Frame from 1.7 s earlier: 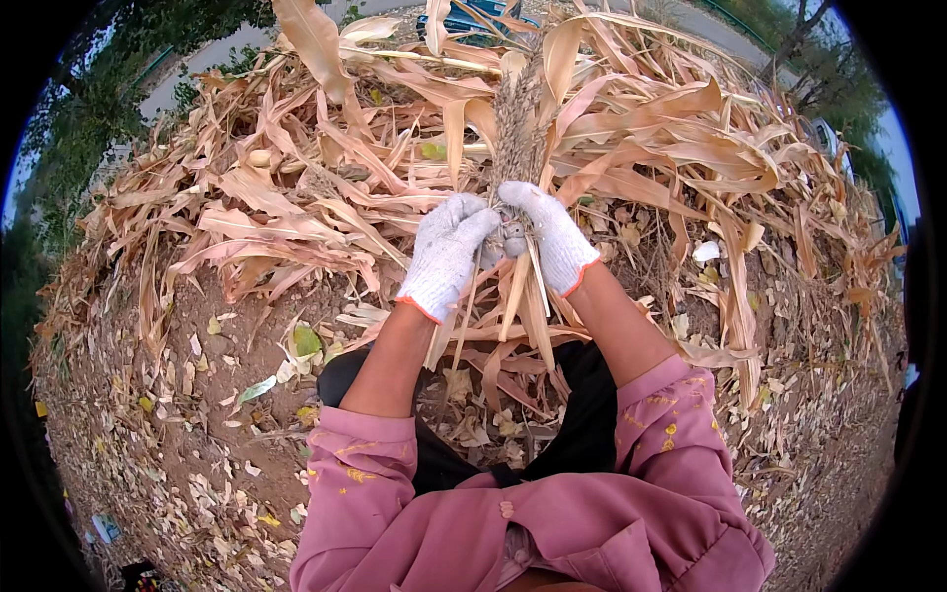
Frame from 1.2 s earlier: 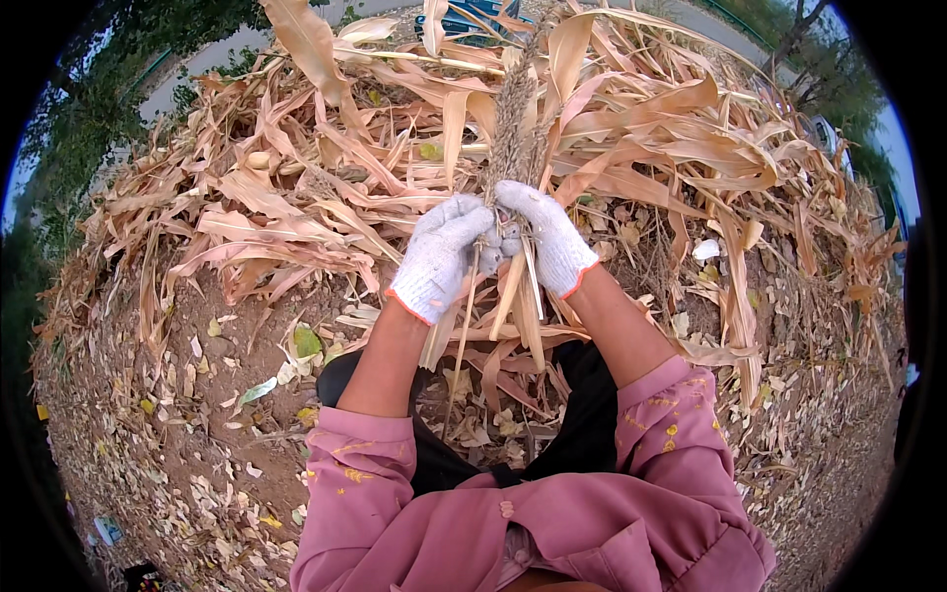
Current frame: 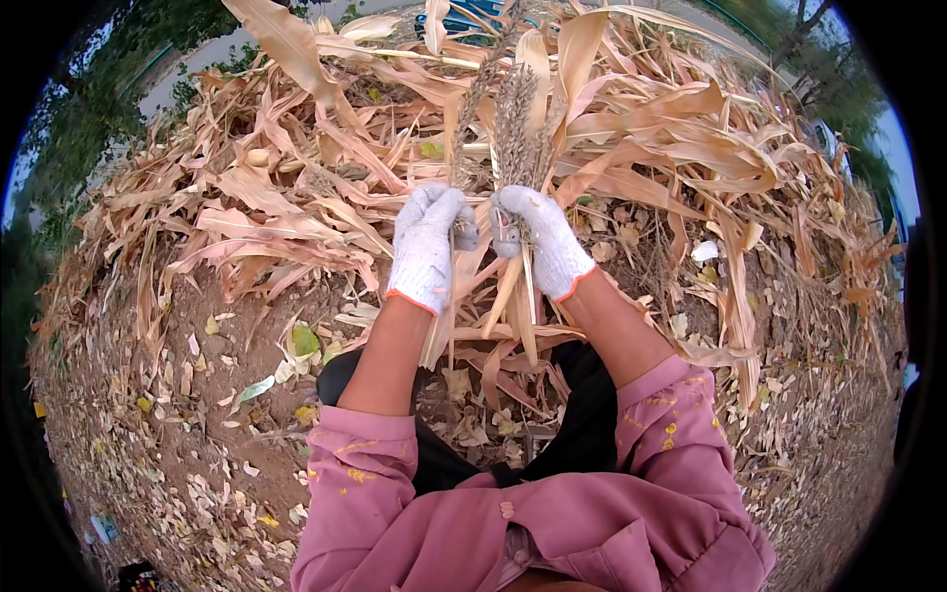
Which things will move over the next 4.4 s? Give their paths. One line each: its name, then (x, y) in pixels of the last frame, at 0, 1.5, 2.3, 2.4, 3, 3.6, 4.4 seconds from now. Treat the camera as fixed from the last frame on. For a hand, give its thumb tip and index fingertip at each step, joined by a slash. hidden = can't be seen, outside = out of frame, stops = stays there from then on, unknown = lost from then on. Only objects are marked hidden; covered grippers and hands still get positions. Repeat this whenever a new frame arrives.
long thin pale corn stalk: (456, 170) (514, 186) (373, 141) (368, 140) (375, 109) (337, 125) (352, 137)
left hand: (453, 193)/(453, 198) (457, 191)/(443, 184) (383, 168)/(388, 161) (378, 169)/(385, 161) (419, 183)/(428, 175) (385, 178)/(392, 169) (378, 173)/(384, 164)
right hand: (500, 195)/(493, 207) (499, 199)/(499, 225) (465, 380)/(462, 372) (467, 380)/(463, 372) (443, 306)/(468, 308) (464, 348)/(487, 349) (501, 304)/(513, 293)

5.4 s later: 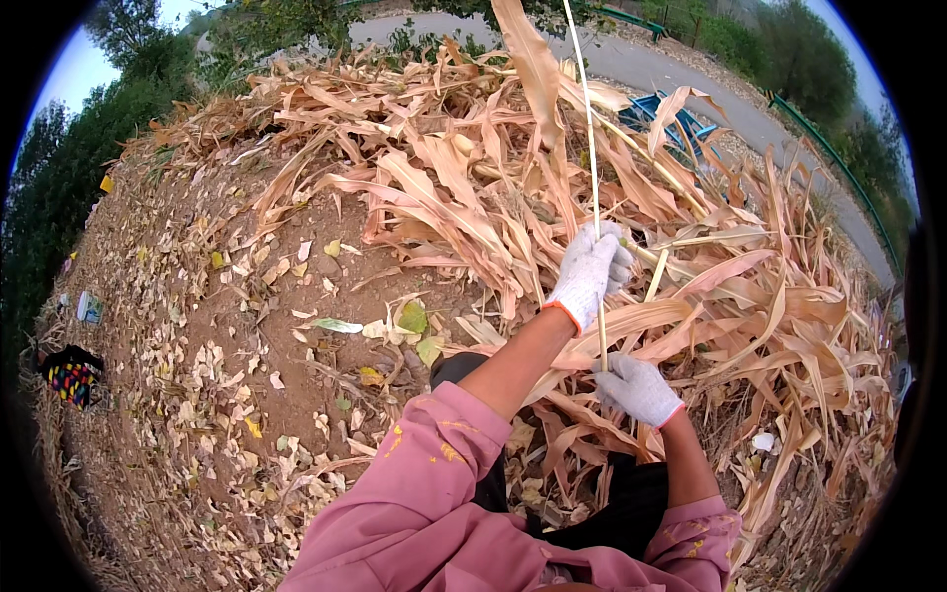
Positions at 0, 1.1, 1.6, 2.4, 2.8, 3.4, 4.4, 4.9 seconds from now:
long thin pale corn stalk: (593, 178) (494, 162) (493, 197) (487, 110) stops
small bunch of long dried corn leaves: (648, 320) (648, 320) (648, 320) (648, 320) (648, 320) (605, 322) (629, 320) (653, 323)
left hand: (610, 237)/(618, 236) (633, 251)/(632, 207) (681, 315)/(681, 297) (675, 313)/(672, 303) (678, 370)/(675, 364) (679, 416)/(677, 408) (679, 342)/(683, 319) (656, 330)/(659, 286)
right hand: (603, 375)/(600, 376) (591, 359)/(602, 364) (588, 375)/(591, 356) (546, 321)/(550, 291) (536, 360)/(531, 344) (569, 369)/(562, 353) (606, 330)/(606, 333) (677, 316)/(676, 296)

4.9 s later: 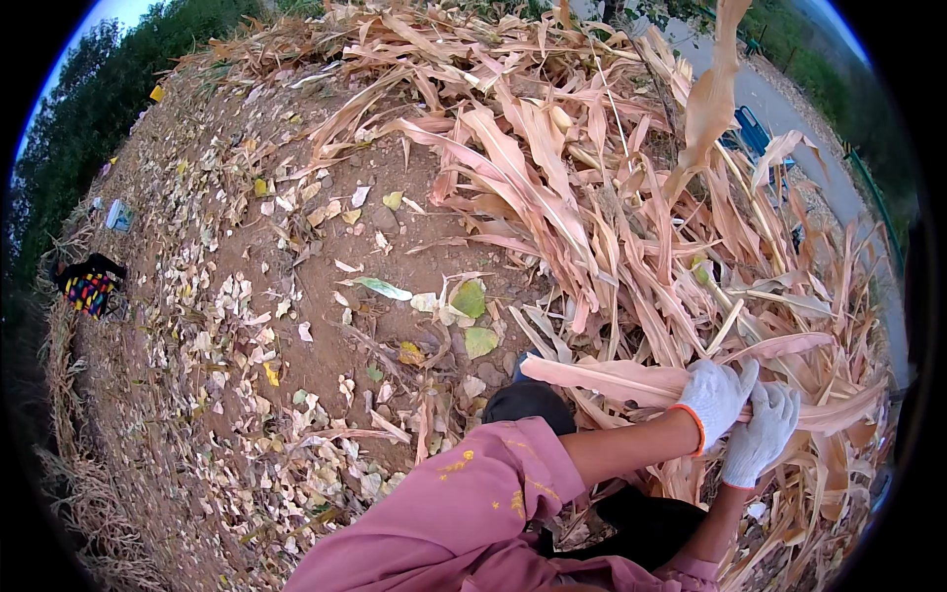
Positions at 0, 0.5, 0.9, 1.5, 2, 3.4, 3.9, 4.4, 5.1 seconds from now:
small bunch of long dried corn leaves: (725, 397) (757, 355) (799, 364) (797, 278) (768, 231) (753, 224) (726, 205) (704, 201) (806, 290)
left hand: (726, 405)/(744, 362) (740, 358)/(747, 331) (767, 387)/(777, 348) (770, 336)/(763, 304) (757, 326)/(746, 300) (771, 337)/(706, 275) (761, 319)/(722, 272) (749, 284)/(740, 284) (774, 378)/(754, 344)
right hand: (751, 401)/(757, 382) (743, 411)/(753, 397) (727, 408)/(733, 374) (701, 415)/(706, 395) (696, 419)/(711, 382) (682, 406)/(684, 403) (682, 403)/(693, 387) (684, 401)/(701, 376) (737, 407)/(728, 378)

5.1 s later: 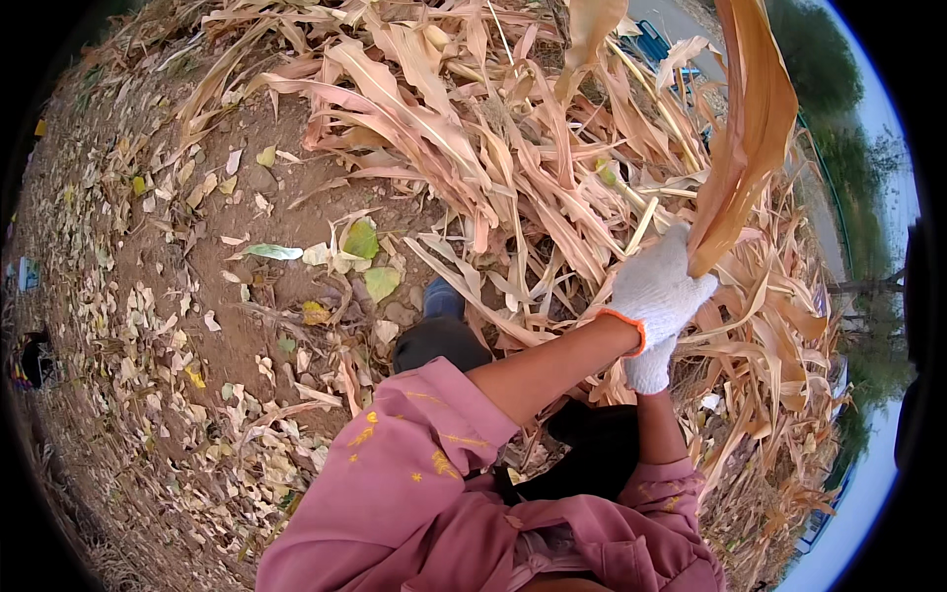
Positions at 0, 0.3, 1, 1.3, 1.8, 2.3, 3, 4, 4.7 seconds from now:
small bunch of long dried corn leaves: (732, 185) (754, 160) (722, 239) (692, 226) (678, 207) (640, 95) (466, 167) (497, 239) (443, 264)
large bunch of broad dried corn leaves: (414, 121) (414, 121) (414, 121) (414, 121) (406, 109) (520, 118) (625, 147) (546, 143) hidden
left hand: (710, 279)/(679, 243) (695, 239)/(677, 225) (648, 291)/(640, 267) (616, 291)/(616, 250) (603, 282)/(596, 249) (630, 196)/(610, 185) (533, 209)/(524, 194) (522, 312)/(520, 284) (462, 286)/(441, 245)
right hand: (670, 309)/(654, 279) (666, 279)/(653, 258) (451, 208)/(480, 158) (436, 198)/(455, 148) (458, 184)/(468, 139) (546, 191)/(557, 163) (620, 294)/(630, 244) (598, 397)/(621, 317) (616, 380)/(662, 339)

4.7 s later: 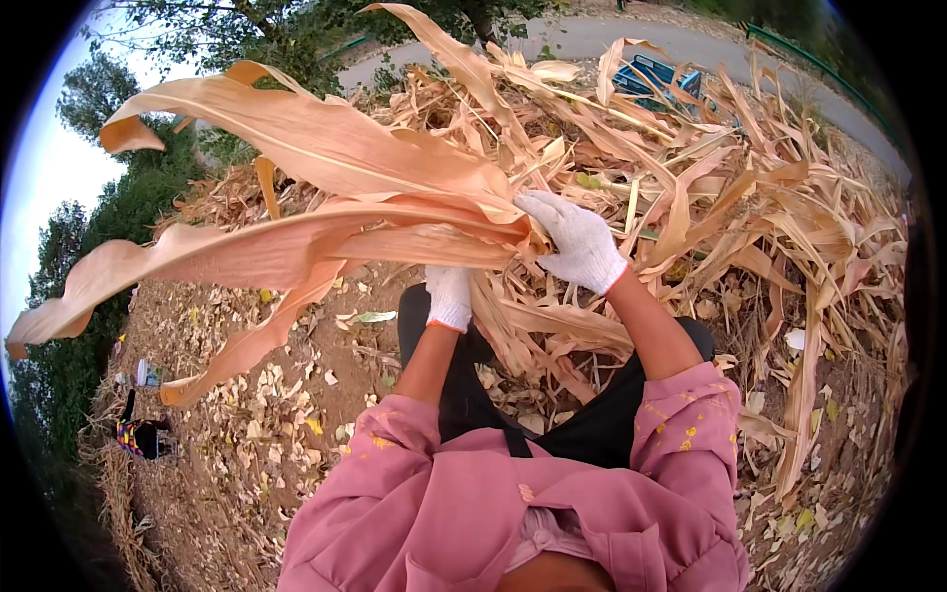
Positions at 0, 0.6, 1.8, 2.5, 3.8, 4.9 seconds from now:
small bunch of long dried corn leaves: (422, 215) (435, 240) (440, 273) (423, 247) (486, 132) (546, 134)
left hand: (464, 250)/(451, 235) (473, 284)/(462, 273) (490, 340)/(484, 324) (467, 294)/(440, 276) (509, 178)/(507, 174) (545, 219)/(543, 206)
right hand: (545, 249)/(529, 195) (536, 252)/(515, 205) (525, 263)/(493, 222) (504, 298)/(502, 278) (575, 169)/(577, 164) (582, 147)/(589, 137)

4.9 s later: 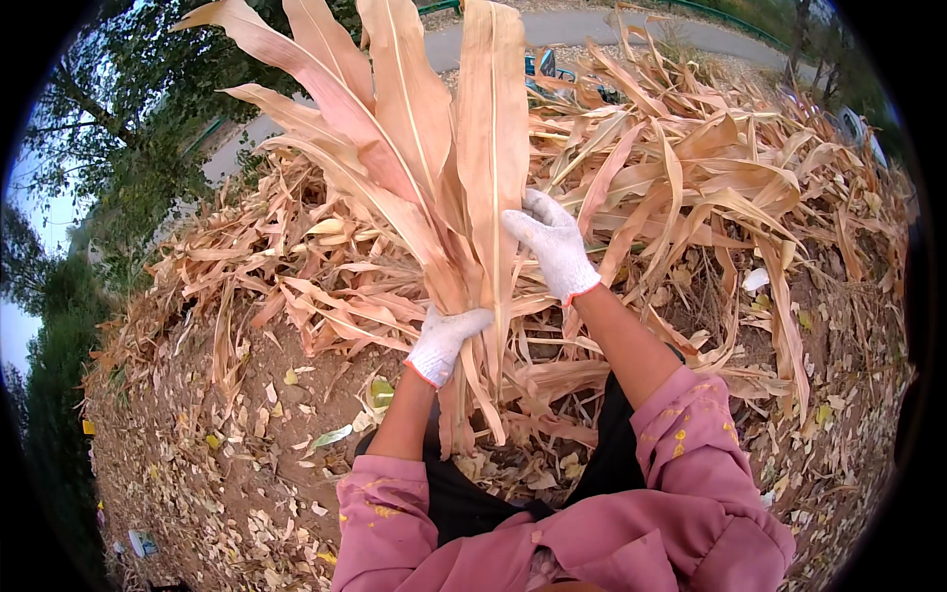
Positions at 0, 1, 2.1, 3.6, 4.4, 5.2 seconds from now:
small bunch of long dried corn leaves: (451, 207) (465, 229) (431, 243) (449, 227) (516, 229) (515, 224)
left hand: (486, 314)/(472, 292) (496, 320)/(480, 298) (465, 299)/(463, 279) (496, 305)/(470, 279) (520, 329)/(494, 293) (519, 320)/(490, 288)
right hand: (506, 215)/(505, 194) (508, 220)/(510, 200) (499, 277)/(475, 255) (510, 225)/(511, 204) (536, 197)/(549, 163) (550, 194)/(548, 185)

